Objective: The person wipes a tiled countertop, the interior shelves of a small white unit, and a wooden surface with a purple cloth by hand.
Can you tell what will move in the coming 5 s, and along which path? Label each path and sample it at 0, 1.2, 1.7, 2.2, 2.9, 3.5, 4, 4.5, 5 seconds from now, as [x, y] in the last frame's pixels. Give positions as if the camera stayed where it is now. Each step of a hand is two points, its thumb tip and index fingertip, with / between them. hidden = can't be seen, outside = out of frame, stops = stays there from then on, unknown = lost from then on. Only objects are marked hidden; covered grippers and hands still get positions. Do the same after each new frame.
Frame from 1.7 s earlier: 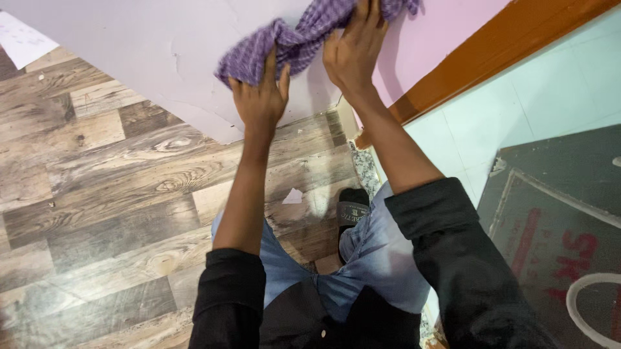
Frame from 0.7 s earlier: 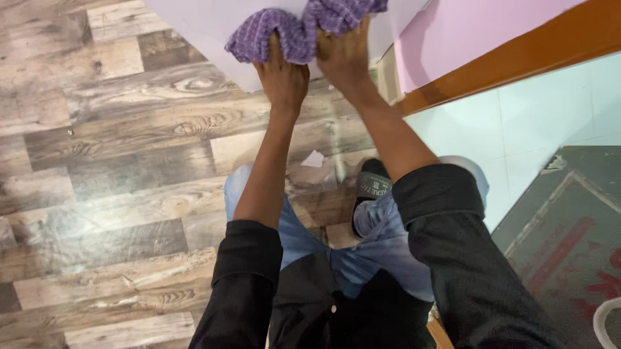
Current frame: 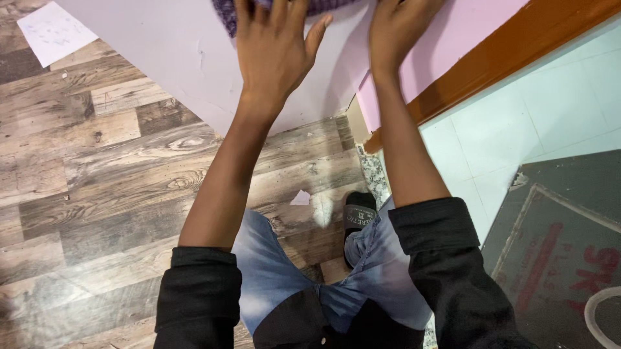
purple checked cloth: [315, 5] hidden outside outside outside outside hidden hidden hidden

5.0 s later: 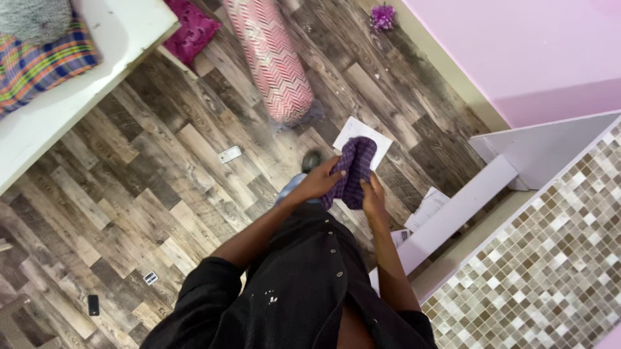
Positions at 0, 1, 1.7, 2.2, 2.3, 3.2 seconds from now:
purple checked cloth: [353, 171] outside outside outside outside outside
left hand: [344, 172]/[346, 156] outside outside outside outside outside
right hand: [361, 182]/[358, 170] outside outside outside outside outside

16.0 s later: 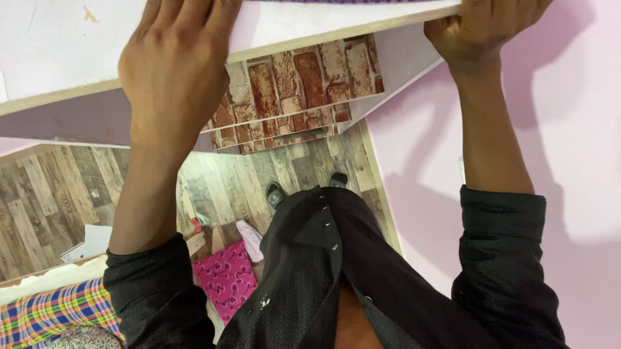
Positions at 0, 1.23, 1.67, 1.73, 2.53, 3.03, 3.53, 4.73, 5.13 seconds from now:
purple checked cloth: [349, 1] hidden hidden hidden outside [383, 0] [377, 47] [247, 111] [257, 101]
left hand: [189, 32]/outside outside outside outside [241, 12]/outside [287, 74]/[262, 4] [260, 87]/[260, 65] [217, 173]/[213, 157] [249, 117]/[238, 100]

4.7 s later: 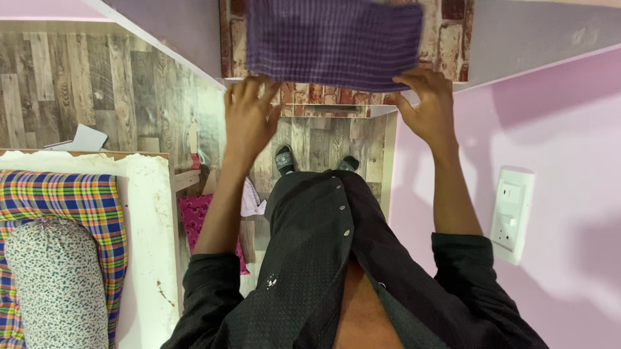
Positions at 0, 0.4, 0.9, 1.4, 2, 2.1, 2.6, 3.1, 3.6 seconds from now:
purple checked cloth: [333, 45] [330, 44] [295, 53] [298, 56] [303, 61] [304, 57] [327, 46] [331, 31] [332, 35]
left hand: [277, 101]/[279, 82] [317, 58]/[311, 36] [284, 50]/[267, 29] outside [291, 53]/[282, 36] [295, 52]/[282, 29] [319, 41]/[302, 14] stops
right hand: [397, 95]/[397, 82] [354, 58]/[366, 36] [304, 42]/[320, 18] outside [308, 56]/[328, 32] [311, 59]/[329, 31] [342, 47]/[357, 14] [345, 48]/[361, 14] [346, 52]/[356, 19]

